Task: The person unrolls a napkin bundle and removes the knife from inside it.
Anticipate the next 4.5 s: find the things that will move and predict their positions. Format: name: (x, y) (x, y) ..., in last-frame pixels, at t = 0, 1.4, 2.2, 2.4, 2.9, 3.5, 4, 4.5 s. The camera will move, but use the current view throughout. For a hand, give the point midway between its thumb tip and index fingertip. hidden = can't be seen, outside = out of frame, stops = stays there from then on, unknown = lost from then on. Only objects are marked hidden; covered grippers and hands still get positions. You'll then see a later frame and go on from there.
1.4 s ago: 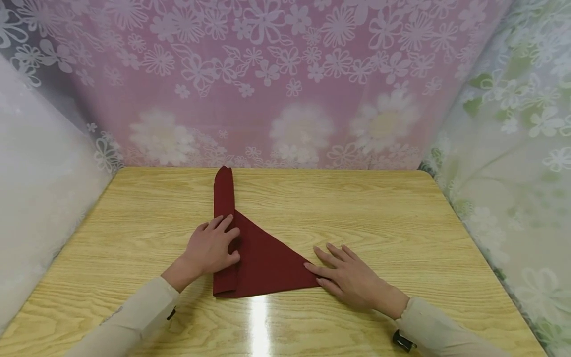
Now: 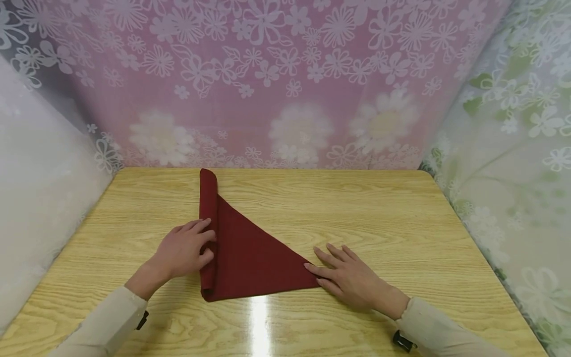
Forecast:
dark red cloth napkin: (243, 250) (243, 245) (257, 240) (260, 240) (269, 239) stops
left hand: (218, 244) (225, 238) (240, 235) unknown
right hand: (319, 273) (323, 270) (336, 269) (339, 268) (348, 269) stops

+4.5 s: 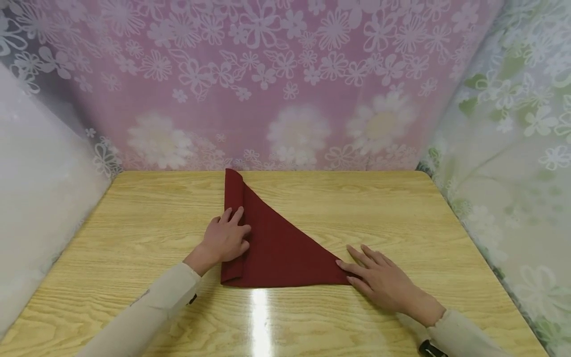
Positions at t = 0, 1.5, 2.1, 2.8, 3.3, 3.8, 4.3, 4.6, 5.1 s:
dark red cloth napkin: (268, 241) (255, 238) (255, 238) (255, 238) (256, 238) (255, 238) (254, 237) stops
left hand: (253, 234) (226, 232) (226, 232) (233, 228) (236, 230) (234, 230) (228, 229) (224, 230) (216, 233)

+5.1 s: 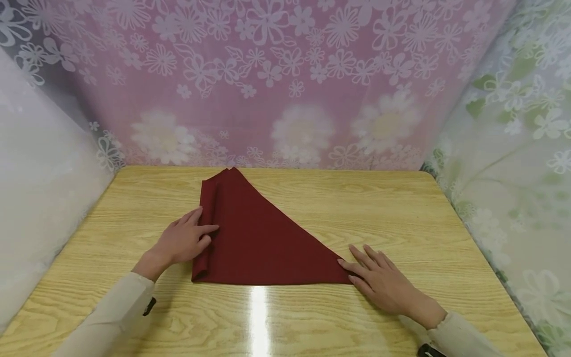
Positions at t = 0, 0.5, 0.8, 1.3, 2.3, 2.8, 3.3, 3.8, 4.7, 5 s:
dark red cloth napkin: (253, 236) (250, 236) (249, 236) (250, 237) (272, 232) (273, 232) (272, 233) (270, 232) (265, 233) (265, 233)
gold table knife: hidden (205, 187) (204, 188) (205, 188) (225, 184) (224, 185) (225, 185) (221, 187) (213, 190) (212, 189)
left hand: (219, 230) (212, 235) (210, 237) (212, 236) (238, 232) (245, 232) (241, 232) (233, 233) (214, 242) (211, 241)

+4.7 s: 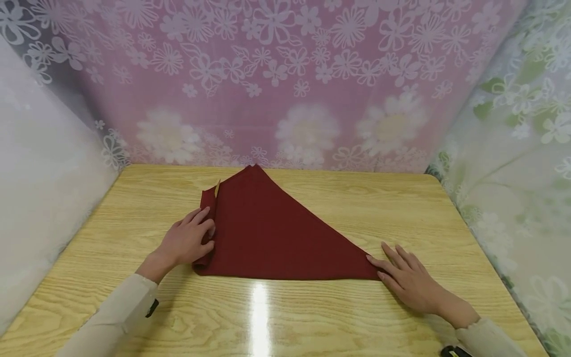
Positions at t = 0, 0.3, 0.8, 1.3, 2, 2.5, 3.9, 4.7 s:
gold table knife: (217, 188) (216, 187) (208, 191) (204, 193) (203, 193) (204, 193) (201, 194) (194, 198)
left hand: (217, 240) (215, 239) (213, 232) (207, 232) (218, 231) (216, 231) (201, 230) (197, 231)

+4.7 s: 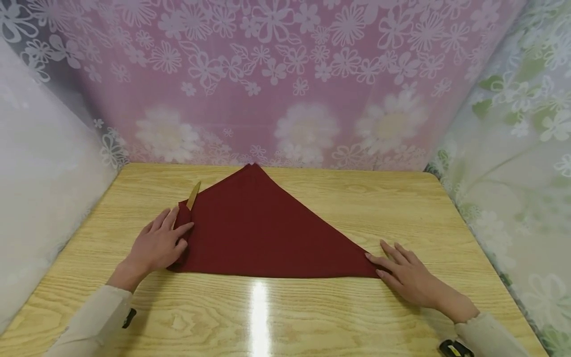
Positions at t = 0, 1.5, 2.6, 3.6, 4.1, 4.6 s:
gold table knife: (193, 196) (192, 198) (179, 203) stops
left hand: (196, 230) (193, 234) (176, 234) (182, 237) stops

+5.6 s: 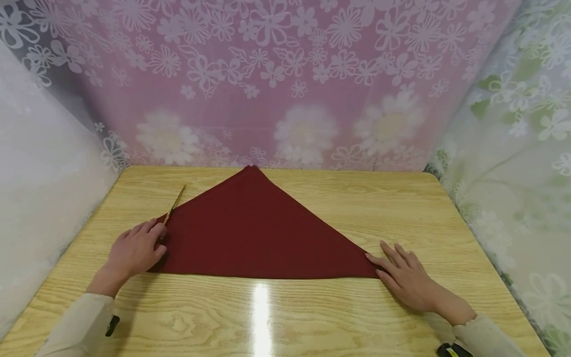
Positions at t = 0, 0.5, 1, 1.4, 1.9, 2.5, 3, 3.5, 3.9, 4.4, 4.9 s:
gold table knife: (173, 206) (166, 209) (166, 210) (165, 210) (164, 211) (164, 212) (166, 211) (163, 211) (161, 213) (160, 216) (159, 217)
left hand: (170, 240) (158, 243) (165, 242) (167, 246) (163, 247) (163, 245) (162, 245) (159, 241) (151, 241) (144, 244) (150, 247)

